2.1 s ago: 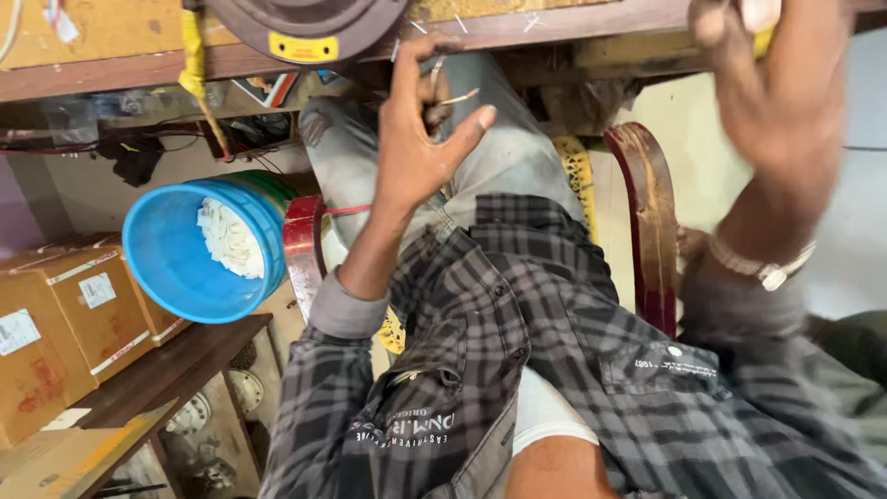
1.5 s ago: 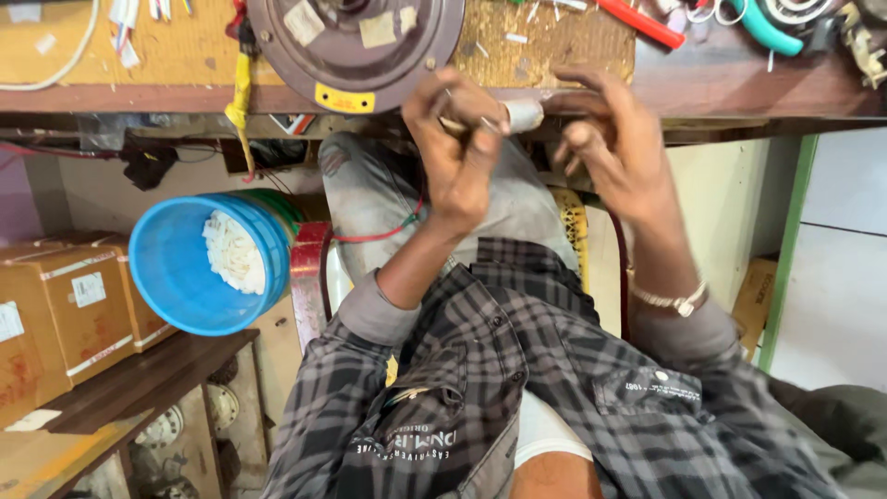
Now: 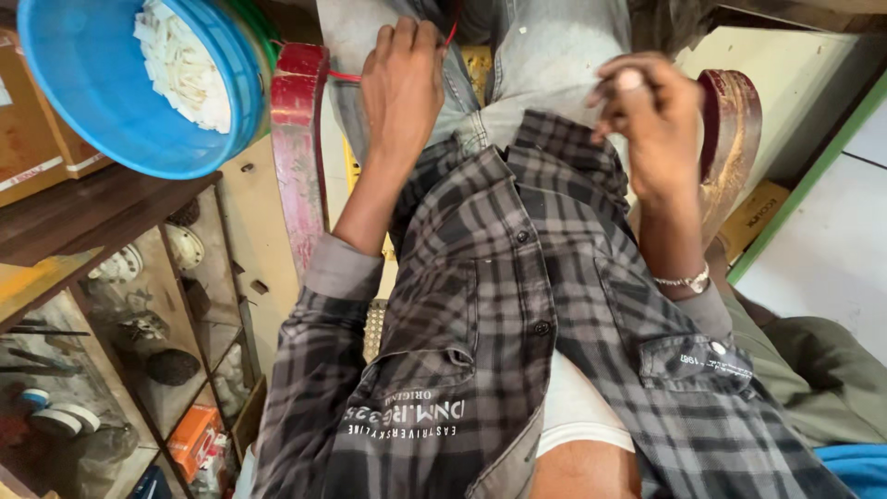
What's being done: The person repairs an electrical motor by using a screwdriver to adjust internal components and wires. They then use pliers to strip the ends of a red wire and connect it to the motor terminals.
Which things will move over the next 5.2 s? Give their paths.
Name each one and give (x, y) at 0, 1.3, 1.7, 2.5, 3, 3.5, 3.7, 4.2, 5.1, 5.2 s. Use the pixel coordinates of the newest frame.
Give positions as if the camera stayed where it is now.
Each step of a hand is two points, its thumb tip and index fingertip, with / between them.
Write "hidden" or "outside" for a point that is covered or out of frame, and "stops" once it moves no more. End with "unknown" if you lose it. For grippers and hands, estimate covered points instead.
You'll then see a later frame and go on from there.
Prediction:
red twin test wire with green tape: (446, 44) (525, 104) (565, 100) (571, 118) (581, 61) (588, 51) (600, 43) (639, 177) (652, 186) (674, 187)
left hand: (443, 47)/(432, 36) (469, 36)/outside (494, 33)/outside outside (554, 21)/(550, 19) (557, 20)/(567, 7) (577, 17)/(579, 20) outside outside outside
right hand: (621, 72)/(604, 71) (528, 107)/(498, 117) (560, 101)/(534, 101) (582, 67)/(573, 78) (589, 46)/(595, 60) (593, 47)/(584, 52) (614, 48)/(600, 52) (831, 102)/(801, 101) (800, 150)/(801, 146) (798, 143)/(799, 145)

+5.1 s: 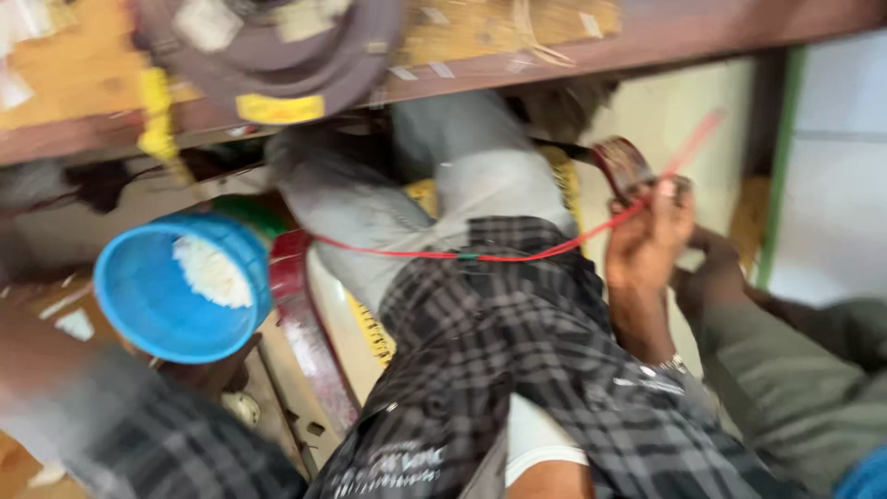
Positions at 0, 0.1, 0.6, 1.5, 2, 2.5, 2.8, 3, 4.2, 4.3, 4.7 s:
red twin test wire with green tape: (568, 245) (574, 244) (526, 253) (516, 236) (514, 234) (508, 239) (499, 238) (509, 231) (521, 226) stops
left hand: (71, 160)/(59, 152) (193, 177)/(189, 167) (559, 178)/(565, 162) (497, 132)/(508, 141) (491, 134)/(503, 145) (494, 142)/(505, 150) (502, 135)/(514, 147) (507, 130)/(519, 142) (516, 126)/(530, 139) (517, 128)/(531, 140) (524, 126)/(539, 136)
right hand: (666, 186)/(668, 182) (653, 185)/(658, 185) (578, 182)/(584, 171) (572, 162)/(574, 168) (556, 153)/(563, 160) (538, 144)/(545, 154) (547, 132)/(555, 145) (555, 126)/(565, 142) (569, 127)/(581, 139) (569, 128)/(582, 141) (577, 126)/(590, 133)

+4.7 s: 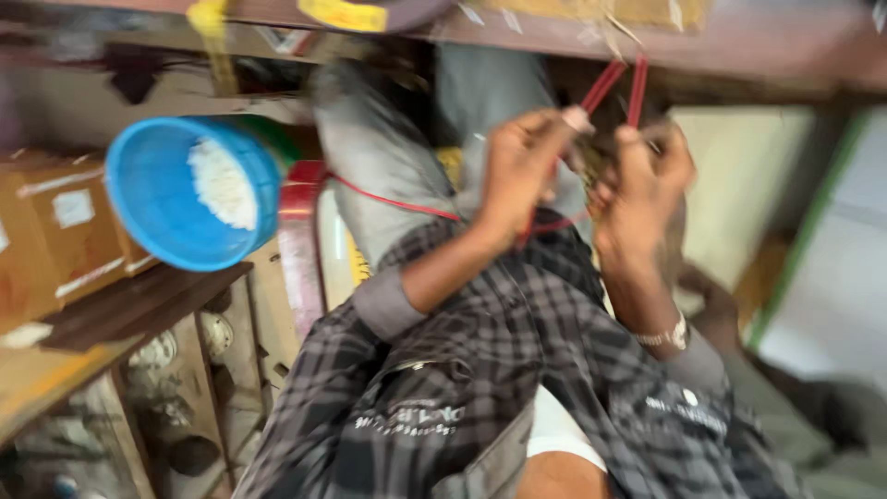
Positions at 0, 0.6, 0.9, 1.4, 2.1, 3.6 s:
red twin test wire with green tape: (541, 229) (665, 177) (670, 171) (665, 169) (547, 218) (543, 276)
left hand: (572, 123)/(585, 138) (570, 113)/(579, 133) (573, 110)/(583, 130) (570, 112)/(578, 134) (585, 120)/(595, 137) (592, 114)/(602, 131)
right hand: (628, 136)/(639, 147) (688, 133)/(689, 135) (678, 127)/(690, 128) (673, 117)/(686, 119) (674, 132)/(682, 124) (690, 125)/(696, 123)

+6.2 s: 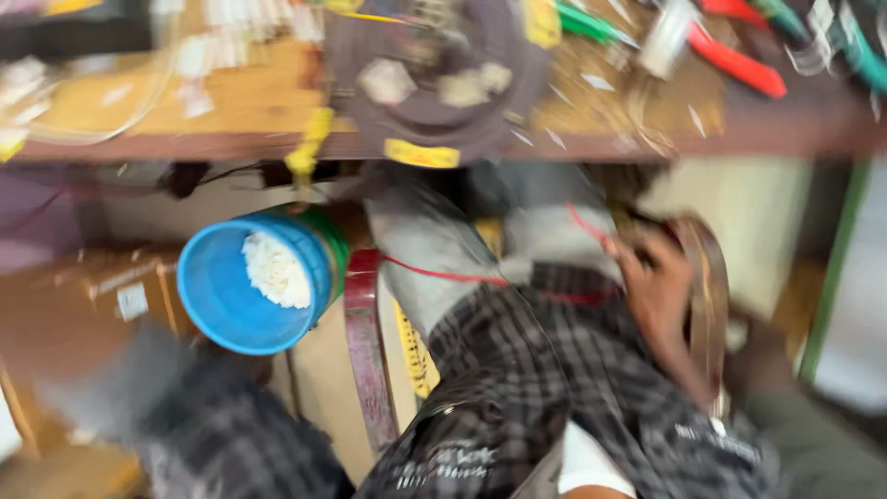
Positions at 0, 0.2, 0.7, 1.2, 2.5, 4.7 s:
white cylindrical capacitor with leads: (668, 39) (647, 61) (599, 111) (586, 110) (501, 93) hidden
red twin test wire with green tape: (554, 295) (562, 290) (500, 307) stops
yellow, green and blue motor lead wires: (381, 17) (381, 17) (381, 17) (381, 17) (406, 42) (456, 84)
left hand: (142, 95)/(115, 46) (408, 203)/(427, 160) (616, 169)/(637, 148) (600, 163)/(604, 149) (408, 70)/(388, 39) (415, 91)/(401, 81)
right hand: (614, 247)/(620, 245) (667, 225)/(669, 214) (669, 290)/(660, 279) (669, 280)/(659, 270) (520, 120)/(543, 78) (473, 80)/(482, 77)

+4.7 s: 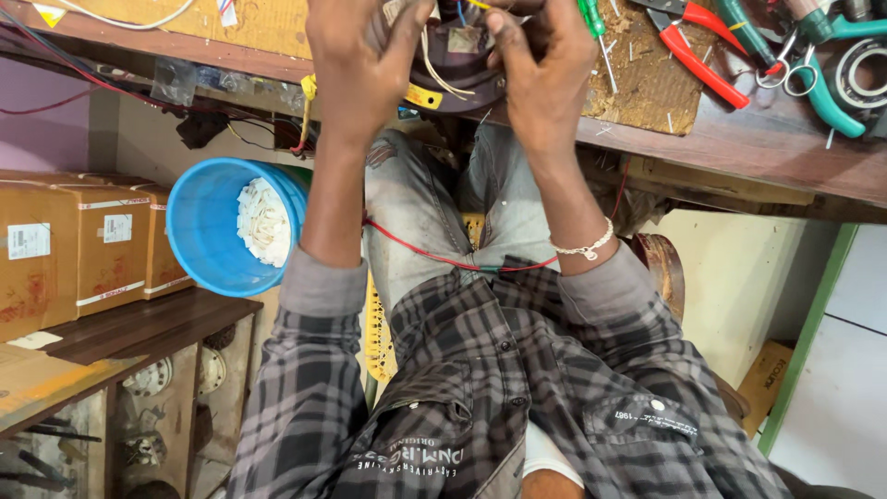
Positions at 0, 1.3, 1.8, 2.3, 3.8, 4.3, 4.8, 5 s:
yellow, green and blue motor lead wires: (474, 6) (476, 24) (474, 19) hidden hidden hidden hidden (490, 27)
left hand: (427, 8)/outside (462, 38)/(464, 29) (459, 28)/(455, 9) (463, 33)/(463, 14) (454, 42)/(466, 27) (476, 44)/(481, 15) (477, 39)/(467, 26) (477, 45)/(466, 34)
right hand: (493, 5)/(503, 4) (489, 26)/(496, 22) (492, 24)/(497, 11) (501, 23)/(510, 19) (527, 21)/(523, 30) (507, 29)/(504, 16) (516, 21)/(512, 15) (509, 23)/(513, 13)

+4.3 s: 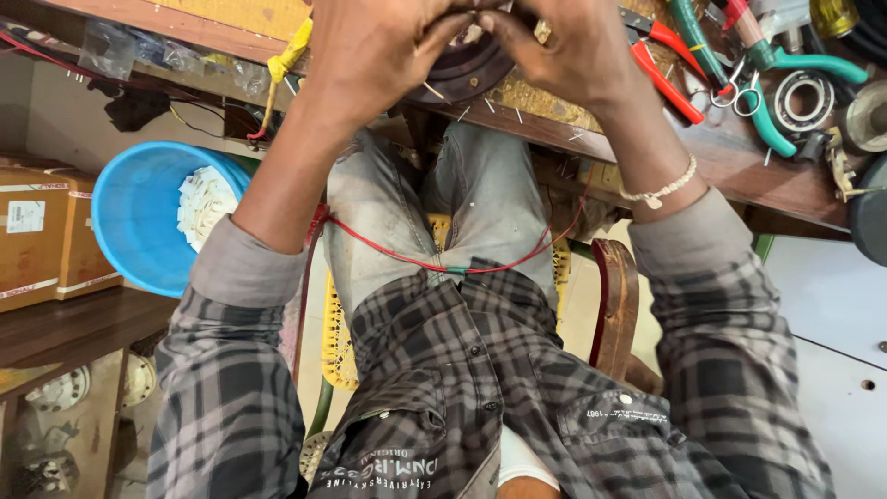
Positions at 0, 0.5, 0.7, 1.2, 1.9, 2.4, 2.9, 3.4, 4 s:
yellow, green and blue motor lead wires: hidden hidden (479, 10) (498, 3) outside hidden hidden hidden outside
left hand: (460, 28)/outside (461, 22)/(453, 7) (463, 28)/(452, 14) (461, 31)/(455, 18) (458, 25)/(453, 9) (461, 17)/outside (456, 11)/outside (453, 9)/outside (470, 30)/outside
right hand: (490, 17)/(488, 4) (500, 10)/(498, 2) (494, 10)/outside (488, 12)/(486, 32) (478, 36)/(493, 4) (505, 4)/(492, 7) (491, 6)/(483, 14) outside/(483, 8) outside

